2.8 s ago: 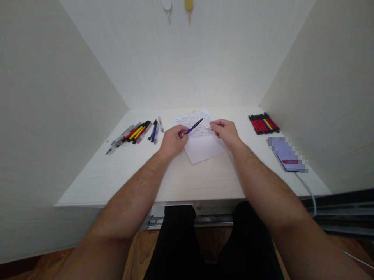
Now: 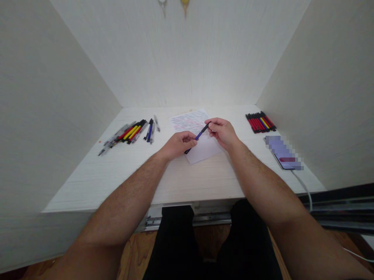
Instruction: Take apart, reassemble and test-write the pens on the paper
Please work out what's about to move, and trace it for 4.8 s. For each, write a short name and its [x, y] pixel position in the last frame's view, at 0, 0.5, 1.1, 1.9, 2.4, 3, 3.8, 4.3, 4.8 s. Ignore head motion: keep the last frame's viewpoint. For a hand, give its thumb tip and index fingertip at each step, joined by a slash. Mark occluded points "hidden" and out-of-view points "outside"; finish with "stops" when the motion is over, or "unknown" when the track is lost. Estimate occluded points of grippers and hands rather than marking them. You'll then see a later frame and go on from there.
black pen grip and tip section: [205, 128] [205, 128] [205, 126] [217, 114] [222, 113] [214, 118] [222, 114] [208, 130] [206, 139]
thin pen ink refill: hidden hidden hidden [205, 127] [210, 124] [205, 130] [201, 132] [200, 140] [201, 143]
left hand: [198, 142]/[197, 141] [196, 142]/[200, 140] [196, 141]/[198, 139] [196, 143]/[198, 139] [194, 142]/[196, 140] [192, 140]/[192, 130] [194, 144]/[196, 141] [198, 145]/[200, 142] [193, 146]/[192, 147]
right hand: [207, 125]/[206, 123] [206, 124]/[205, 123] [202, 129]/[202, 127] [211, 114]/[213, 118] [216, 112]/[217, 117] [207, 117]/[211, 123] [214, 116]/[216, 120] [206, 137]/[208, 138] [214, 133]/[216, 133]

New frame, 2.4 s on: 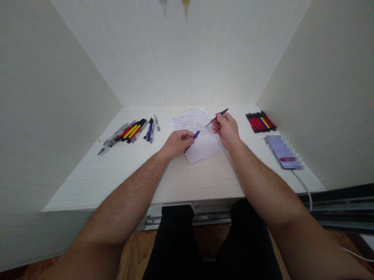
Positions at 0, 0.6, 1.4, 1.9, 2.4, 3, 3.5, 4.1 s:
blue pen barrel: [192, 140] [194, 141] [195, 145] [195, 145] [190, 141] [193, 147] [187, 145] [188, 146]
black pen grip and tip section: [223, 113] [215, 117] [222, 114] [208, 130] [206, 138] stops
thin pen ink refill: [210, 123] [205, 130] [201, 131] [200, 139] [201, 143] stops
left hand: [194, 142]/[196, 139] [192, 139]/[192, 130] [194, 143]/[196, 140] [199, 145]/[200, 141] [193, 145]/[192, 147] [190, 148]/[194, 146] [188, 142]/[188, 142] [182, 138]/[180, 138]
right hand: [216, 111]/[217, 117] [207, 117]/[211, 122] [214, 115]/[217, 119] [206, 136]/[208, 137] [214, 133]/[216, 132] [215, 133]/[215, 132] [215, 132]/[215, 132] [228, 127]/[225, 127]

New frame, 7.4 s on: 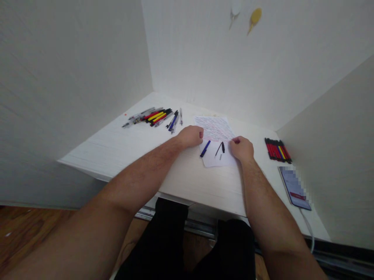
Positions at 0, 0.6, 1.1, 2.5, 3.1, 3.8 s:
blue pen barrel: [205, 149] [205, 149] [209, 145] [214, 142] [213, 141] [215, 137]
left hand: [199, 140]/[201, 139] [206, 140]/[204, 140] [207, 146]/[204, 145] [216, 141]/[214, 144] [216, 141]/[214, 140] [216, 137]/[214, 135]
right hand: [232, 142]/[232, 142] [223, 142]/[221, 142] [216, 147]/[215, 149] [224, 136]/[224, 134] [226, 136]/[225, 135] [219, 146]/[221, 148]

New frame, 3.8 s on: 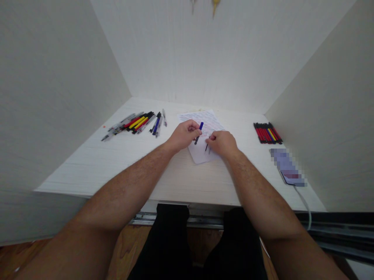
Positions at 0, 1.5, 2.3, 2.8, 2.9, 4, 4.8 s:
thin pen ink refill: [207, 145] [226, 123] [217, 125] [214, 128] stops
left hand: [201, 132]/[199, 131] [202, 136]/[203, 135] [205, 139]/[206, 138] [205, 139]/[206, 138] [205, 139]/[205, 138] [206, 137]/[206, 138] [206, 135]/[205, 137]
right hand: [207, 140]/[210, 142] [223, 125]/[224, 122] [216, 123]/[217, 125] [214, 122]/[216, 126] stops

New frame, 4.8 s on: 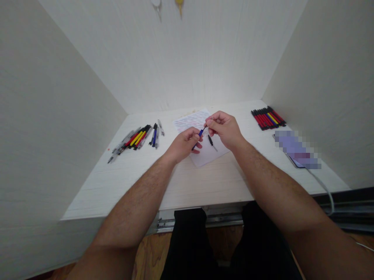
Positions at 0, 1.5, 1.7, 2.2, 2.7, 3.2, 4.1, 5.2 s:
black pen grip and tip section: [210, 141] [210, 141] [210, 141] [210, 141] [210, 141] [210, 141] [211, 136] [205, 125]
thin pen ink refill: [205, 127] [202, 123] [201, 123] [207, 128] [208, 126] [207, 127] [201, 120] hidden
small metal pen spring: [215, 149] hidden hidden [216, 120] [215, 119] [210, 123] [202, 116] hidden
right hand: [205, 120]/[209, 122] [216, 147]/[216, 145] [220, 143]/[217, 142] [219, 116]/[219, 115] [216, 116]/[217, 115] [216, 117]/[215, 115] [208, 139]/[211, 136] [205, 125]/[209, 124]

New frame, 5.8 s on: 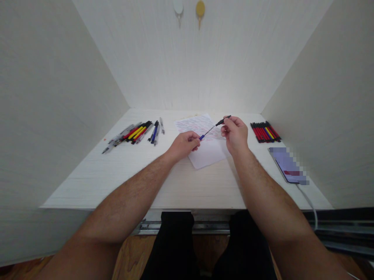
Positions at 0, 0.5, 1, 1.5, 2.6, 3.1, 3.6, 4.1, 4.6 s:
blue pen barrel: [199, 141] [198, 141] [198, 142] [197, 139] [198, 142] [198, 145] [197, 147] [200, 141] [208, 131]
black pen grip and tip section: [223, 121] [210, 129] [209, 131] [208, 132] [206, 132] [207, 134] [207, 135] [209, 132] [227, 122]
left hand: [200, 141]/[200, 142] [200, 142]/[200, 143] [200, 141]/[201, 144] [200, 142]/[200, 140] [202, 141]/[202, 143] [203, 145]/[201, 144] [202, 142]/[203, 145] [203, 142]/[202, 144] [201, 136]/[201, 132]
right hand: [224, 119]/[226, 120] [211, 128]/[212, 128] [210, 130]/[208, 126] [206, 131]/[211, 135] [208, 127]/[211, 130] [207, 129]/[212, 134] [207, 130]/[207, 131] [205, 128]/[210, 136] [225, 114]/[223, 123]

